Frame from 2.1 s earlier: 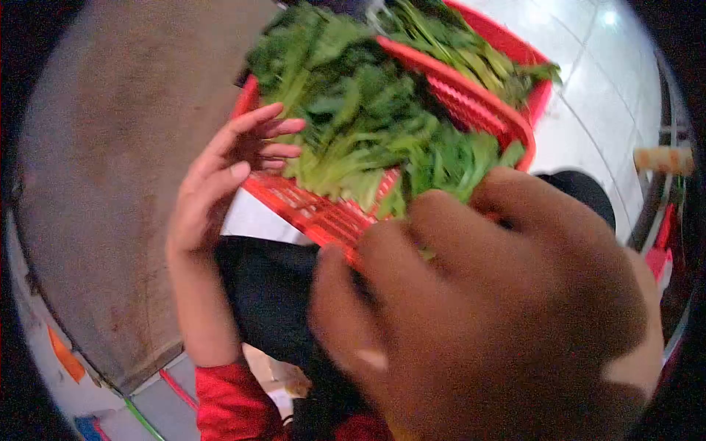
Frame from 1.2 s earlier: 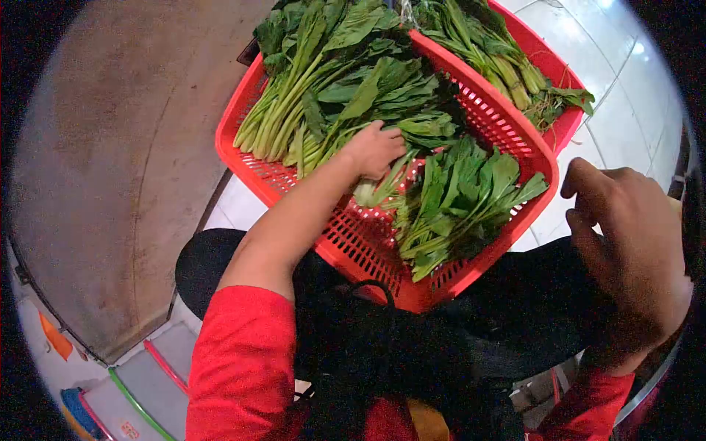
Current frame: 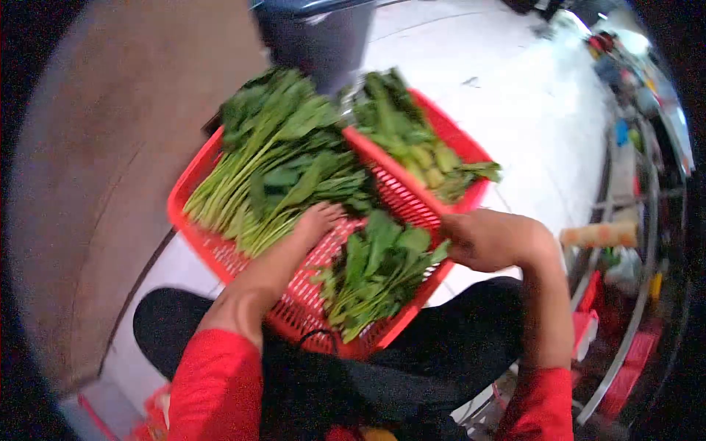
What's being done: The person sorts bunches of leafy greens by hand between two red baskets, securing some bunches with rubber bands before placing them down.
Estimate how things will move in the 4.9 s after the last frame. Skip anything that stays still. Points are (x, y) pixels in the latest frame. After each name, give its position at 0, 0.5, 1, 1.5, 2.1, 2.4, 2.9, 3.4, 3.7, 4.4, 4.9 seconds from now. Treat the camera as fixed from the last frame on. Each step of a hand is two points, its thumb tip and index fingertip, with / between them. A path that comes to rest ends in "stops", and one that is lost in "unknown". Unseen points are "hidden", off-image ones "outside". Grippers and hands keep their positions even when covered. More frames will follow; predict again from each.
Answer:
bunch of broad-leaved greens: (406, 138) (406, 138) (417, 132) (562, 47) (323, 185) (312, 193) (319, 203) (324, 204) (324, 194) (320, 203) (334, 202)
thin brown band: hidden hidden hidden (588, 129) (498, 178) (430, 212) (321, 263) (308, 270) (313, 261) (318, 278) (318, 284)
loose pile of leafy greens: (298, 198) (303, 206) (302, 222) (302, 222) hidden hidden hidden hidden hidden hidden hidden
left hand: (324, 228)/(340, 218) (322, 273)/(327, 246) (300, 259)/(303, 220) (418, 227)/(421, 169) (321, 228)/(338, 218) (343, 236)/(338, 210) (328, 222)/(342, 227) (314, 222)/(334, 239) (312, 209)/(334, 228) (320, 228)/(331, 238) (324, 267)/(334, 245)
right hand: (458, 251)/(456, 241) (458, 166)/(463, 167) (447, 162)/(449, 161) (578, 144)/(588, 144) (332, 271)/(339, 245) (356, 276)/(353, 267) (333, 272)/(344, 267) (329, 285)/(330, 262) (330, 286)/(336, 266) (336, 288)/(337, 264) (354, 333)/(364, 324)

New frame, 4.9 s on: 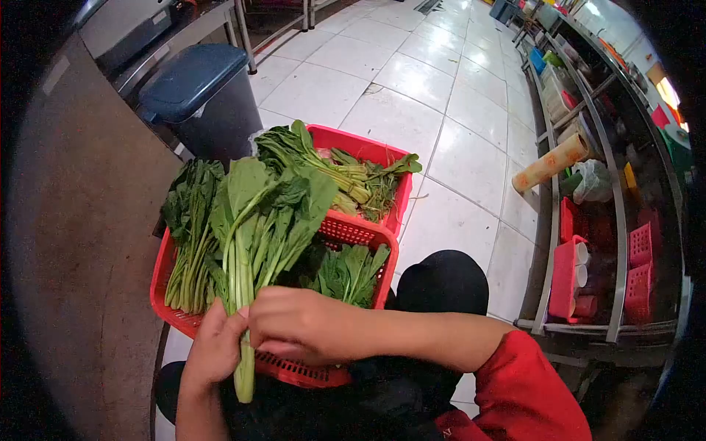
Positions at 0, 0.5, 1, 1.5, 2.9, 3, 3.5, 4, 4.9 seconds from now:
bunch of broad-leaved greens: (252, 259) (263, 274) (258, 293) (261, 292) (227, 291) (234, 288) (226, 272) (206, 260) (219, 248)
thin brown band: (243, 323) (246, 327) (249, 332) (258, 316) (247, 320) (247, 318) (229, 301) (226, 300) (240, 303)
left hand: (244, 309)/(251, 292) (253, 311)/(265, 300) (256, 304)/(277, 299) (260, 295)/(280, 298) (228, 292)/(248, 288) (230, 282)/(249, 276) (216, 265)/(244, 280) (194, 262)/(227, 289) (215, 278)/(238, 265)
right hand: (264, 348)/(266, 340) (279, 345)/(264, 336) (276, 334)/(264, 329) (283, 324)/(266, 318) (262, 318)/(257, 319) (261, 311)/(258, 315) (255, 308)/(246, 296) (254, 313)/(251, 304) (249, 298)/(247, 280)

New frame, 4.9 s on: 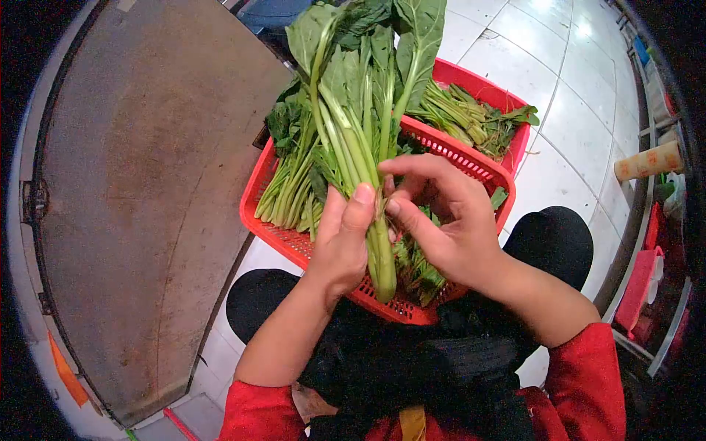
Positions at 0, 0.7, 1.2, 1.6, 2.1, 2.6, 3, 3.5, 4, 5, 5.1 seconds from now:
bunch of broad-leaved greens: (362, 143) (383, 152) (342, 146) (340, 143) (294, 143) (277, 129) (289, 135) (272, 127) (114, 180) (130, 184) (134, 184)
leafy green stalk: hidden hidden hidden hidden hidden hidden hidden (398, 65) outside (346, 202) (348, 198)
thin brown band: (382, 206) (395, 218) (379, 219) (387, 218) (479, 231) hidden hidden hidden hidden hidden hidden
left hand: (357, 173)/(375, 167) (385, 181)/(393, 175) (372, 181)/(352, 157) (375, 184)/(358, 163) (315, 157)/(314, 155) (309, 155)/(312, 147) (347, 180)/(309, 147) (244, 188)/(225, 144) (138, 196)/(148, 196) (147, 187)/(158, 190) (152, 185)/(162, 190)
right hand: (394, 202)/(396, 181) (417, 201)/(416, 186) (393, 229)/(406, 221) (408, 226)/(407, 208) (508, 228)/(506, 231) (520, 115)/(533, 104) (366, 240)/(352, 182) (513, 139)/(489, 99) (553, 100)/(544, 70) (341, 251)/(330, 215) (352, 238)/(335, 209)

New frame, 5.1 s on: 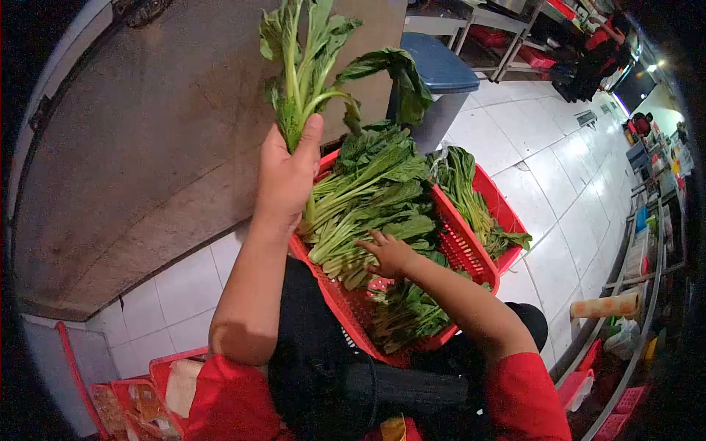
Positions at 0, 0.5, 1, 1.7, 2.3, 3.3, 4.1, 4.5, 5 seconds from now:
bunch of broad-leaved greens: (298, 99) (325, 108) (296, 120) (310, 121) (424, 173) (398, 165) (310, 118) (301, 127) (362, 155)
leafy green stalk with a bent stem: hidden hidden hidden hidden hidden (542, 136) (437, 190) (384, 223) (394, 242)
left hand: (319, 117)/(318, 128) (341, 125)/(343, 137) (305, 140)/(311, 148) (325, 143)/(327, 150) (452, 221)/(434, 183) (357, 189)/(359, 173) (299, 141)/(305, 134) (294, 149)/(300, 141) (355, 172)/(360, 155)
right hand: (366, 269)/(361, 240) (369, 254)/(359, 239) (336, 248)/(318, 241) (345, 248)/(331, 236) (431, 257)/(446, 213) (551, 181)/(545, 168) (396, 210)/(424, 187) (361, 251)/(362, 227) (402, 254)/(399, 227)

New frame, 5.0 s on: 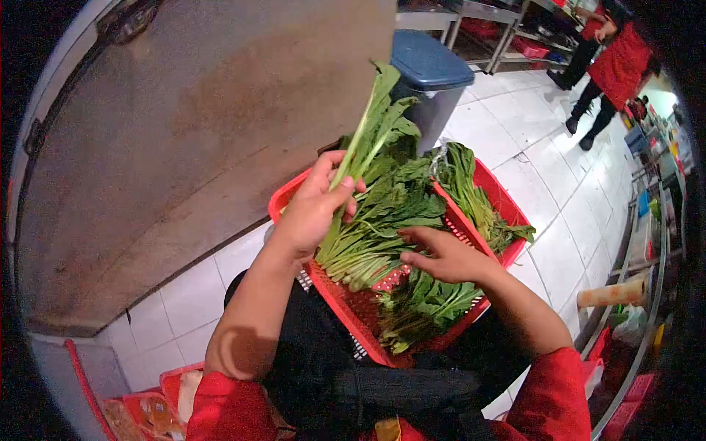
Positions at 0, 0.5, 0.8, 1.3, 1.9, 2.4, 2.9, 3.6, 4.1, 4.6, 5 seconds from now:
bunch of broad-leaved greens: (359, 160) (364, 119) (308, 135) (427, 194) (490, 213) (488, 209) (459, 263) (445, 303) (437, 305) stops
left hand: (352, 178)/(356, 160) (381, 159)/(377, 130) (331, 150)/(326, 122) (416, 203)/(423, 194) (456, 265)/(449, 233) (455, 242)/(449, 229) (423, 306)/(417, 294) (399, 340)/(400, 325) (406, 350)/(420, 338) (411, 244)/(421, 212) (393, 227)/(395, 201)
right hand: (404, 258)/(400, 230) (488, 209)/(477, 189) (479, 205)/(471, 199) (451, 214)/(436, 189) (499, 196)/(492, 180) (522, 184)/(510, 178) (485, 248)/(485, 225) (475, 284)/(476, 278) (445, 296)/(445, 294) (499, 209)/(503, 207) (475, 225)/(481, 213)

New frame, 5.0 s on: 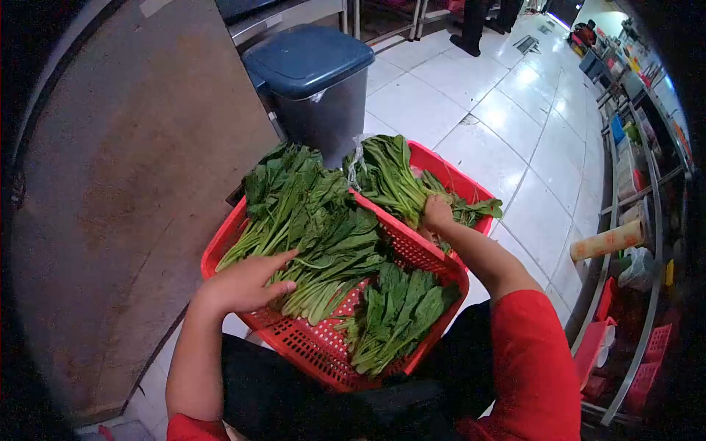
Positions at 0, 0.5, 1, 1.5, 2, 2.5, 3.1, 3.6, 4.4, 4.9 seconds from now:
bunch of pale-stemmed greens: (397, 182) (415, 180) (473, 49) (344, 242) (327, 255) (334, 272) (330, 268) (329, 253) (276, 208) (289, 204)
thin brown band: hidden hidden hidden (353, 340) (342, 326) (332, 328) (332, 333) (344, 322) hidden hidden
left hand: (292, 286)/(292, 250) (301, 296)/(300, 258) (309, 295)/(307, 257) (339, 276)/(375, 250) (349, 276)/(337, 256) (343, 275)/(346, 282) (346, 281)/(333, 253) (342, 281)/(316, 261) (289, 236)/(269, 211) (318, 256)/(300, 236)
right hand: (427, 217)/(431, 202) (454, 190)/(451, 186) (532, 101)/(544, 83) (343, 356)/(359, 287) (355, 329)/(359, 319) (353, 327)/(348, 320) (346, 335)/(354, 333) (358, 325)/(361, 324) (444, 349)/(441, 341) (406, 286)/(419, 237)

